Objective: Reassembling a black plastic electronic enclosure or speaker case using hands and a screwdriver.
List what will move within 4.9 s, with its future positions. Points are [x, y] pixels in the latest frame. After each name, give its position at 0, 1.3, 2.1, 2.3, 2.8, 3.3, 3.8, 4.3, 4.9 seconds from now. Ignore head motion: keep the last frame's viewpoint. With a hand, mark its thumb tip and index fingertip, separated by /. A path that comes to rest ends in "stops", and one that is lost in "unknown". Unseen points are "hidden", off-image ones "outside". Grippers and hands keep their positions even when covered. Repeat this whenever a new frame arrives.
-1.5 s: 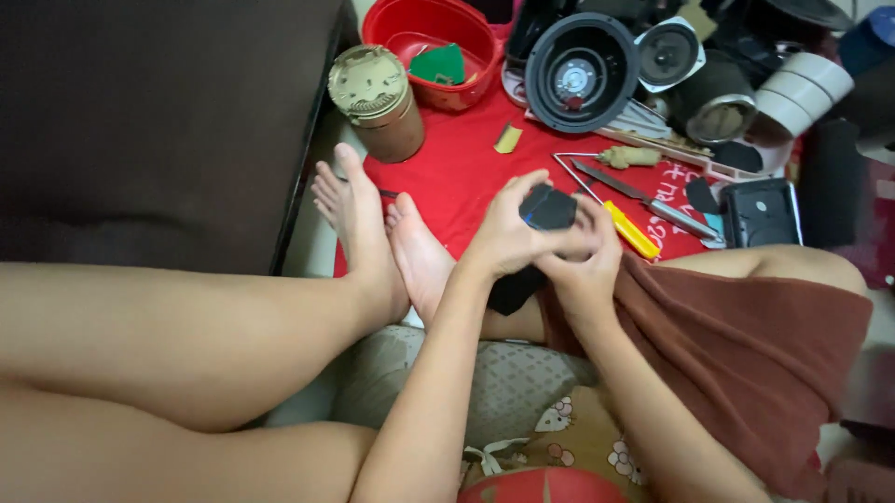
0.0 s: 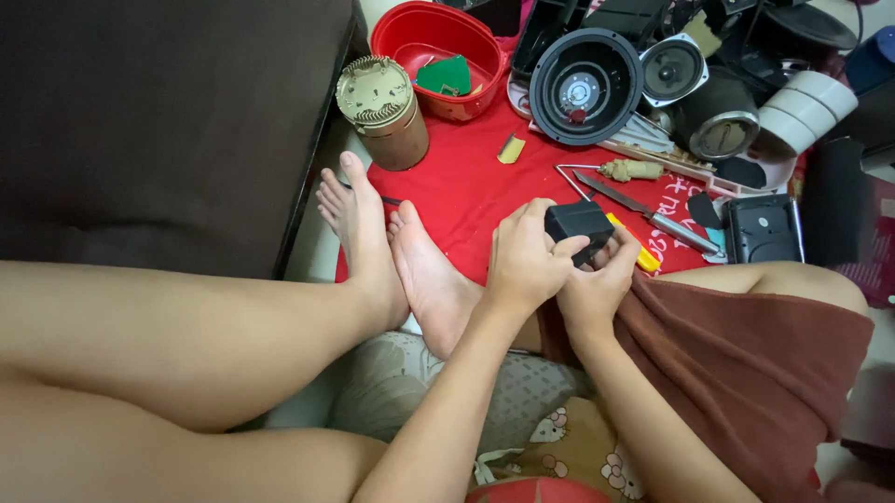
black plastic speaker case with yellow sticker: [578, 233] [501, 221] [496, 230] [495, 232] stops
left hand: [581, 240]/[555, 211] [459, 171]/[493, 185] [477, 176]/[486, 192] [476, 173]/[486, 199] [469, 179]/[481, 194] [482, 177]/[482, 199] [478, 168]/[476, 204] [466, 167]/[478, 207] [463, 170]/[483, 193]
right hand: [563, 238]/[608, 222] [488, 173]/[511, 190] [498, 164]/[507, 193] [498, 164]/[506, 193] [495, 166]/[504, 194] [493, 162]/[503, 189] [482, 168]/[503, 194] [492, 165]/[502, 196] [494, 166]/[503, 194]

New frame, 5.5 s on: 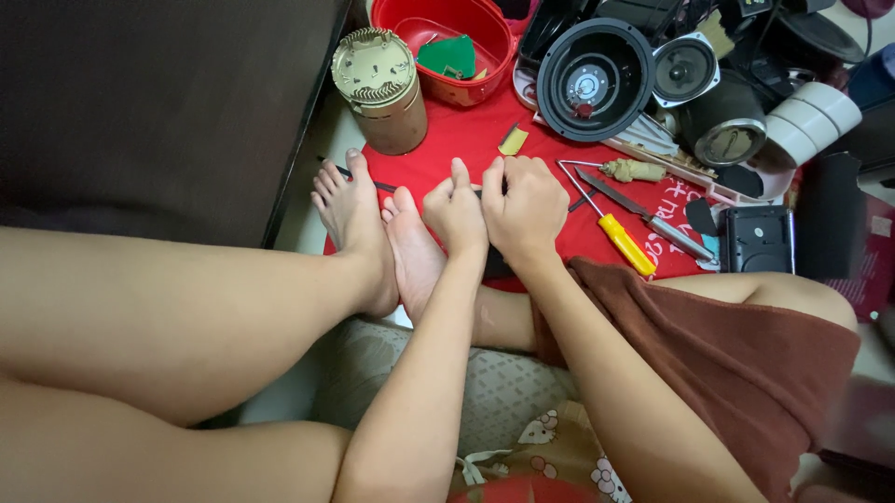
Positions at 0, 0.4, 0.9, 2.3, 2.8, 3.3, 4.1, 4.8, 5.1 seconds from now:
black plastic speaker case with yellow sticker: [491, 236] [492, 237] [493, 235] [506, 230] stops
left hand: [459, 163]/[481, 188] [458, 165]/[482, 190] [458, 165]/[482, 190] [462, 165]/[488, 194] [468, 160]/[504, 184] stops
right hand: [496, 159]/[502, 191] [498, 162]/[504, 192] [496, 164]/[505, 192] [545, 181]/[533, 194] stops

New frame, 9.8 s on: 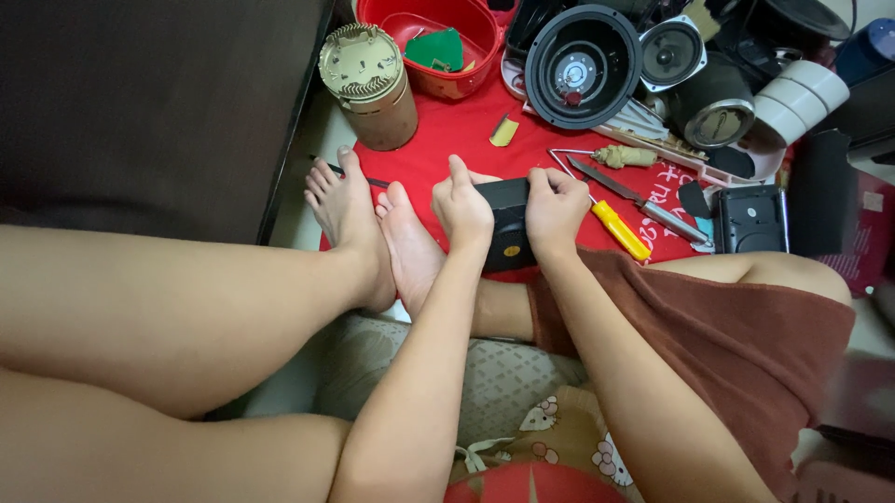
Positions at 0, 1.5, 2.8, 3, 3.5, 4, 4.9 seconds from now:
left hand: [449, 158]/[495, 179] [445, 169]/[476, 203] [443, 170]/[475, 202] [444, 171]/[476, 202] [496, 153]/[518, 178] [482, 157]/[507, 178] [476, 158]/[509, 178]

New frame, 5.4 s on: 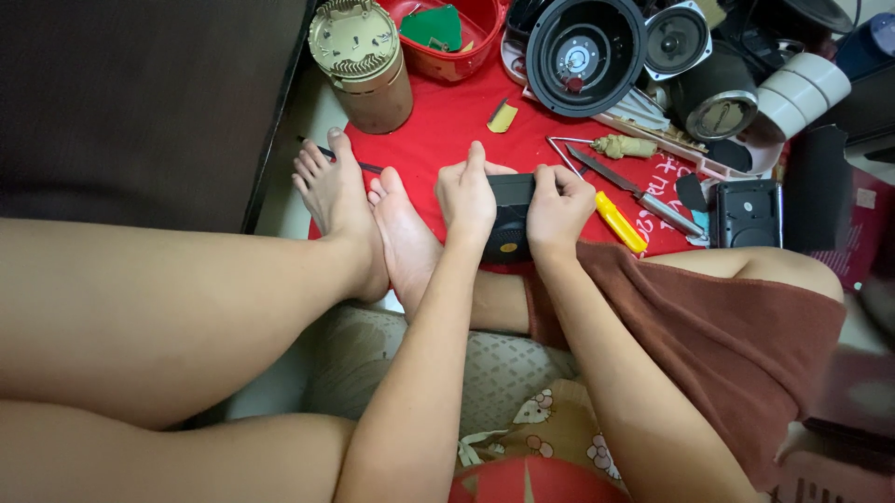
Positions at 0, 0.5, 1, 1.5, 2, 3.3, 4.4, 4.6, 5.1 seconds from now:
black plastic speaker case with yellow sticker: [508, 218] [508, 218] [509, 218] [508, 218] [508, 217] [508, 219] [560, 202] [587, 209] [659, 217]
left hand: [471, 145]/[507, 167] [467, 146]/[507, 167] [465, 149]/[507, 169] [466, 147]/[506, 168] [467, 147]/[507, 168] [466, 146]/[506, 168] [461, 165]/[500, 159] [492, 160]/[533, 165] [608, 168]/[592, 180]
right hand: [543, 167]/[532, 188] [543, 167]/[531, 189] [543, 169]/[532, 189] [542, 168]/[532, 190] [541, 168]/[530, 187] [541, 169]/[530, 186] [573, 232]/[595, 206] [608, 233]/[627, 218] [688, 233]/[671, 242]

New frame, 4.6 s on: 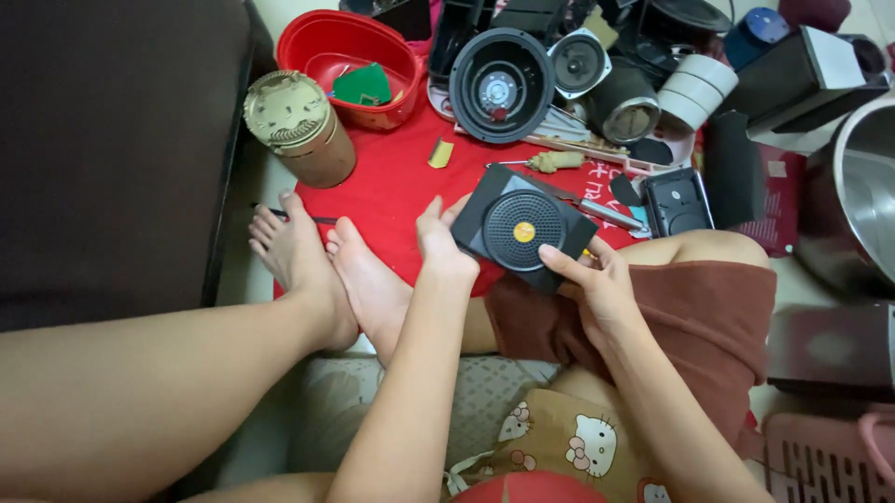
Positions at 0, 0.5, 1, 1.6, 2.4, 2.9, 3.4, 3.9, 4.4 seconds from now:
black plastic speaker case with yellow sticker: [523, 228] [585, 227] [704, 173] [711, 167] [532, 219] [541, 227] [491, 234] [481, 250] [503, 253]
left hand: [431, 194]/[471, 193] [530, 189]/[524, 200] [517, 185]/[526, 204] [507, 194]/[524, 205] [534, 214]/[504, 135] [539, 212]/[512, 153] [497, 226]/[472, 159] [508, 273]/[503, 178] [529, 274]/[517, 182]
right hand: [539, 250]/[556, 232] [609, 239]/[599, 249] [722, 186]/[703, 187] [741, 178]/[718, 175] [591, 232]/[559, 238] [586, 239]/[538, 259] [534, 251]/[531, 238] [500, 291]/[505, 188] [530, 283]/[532, 189]

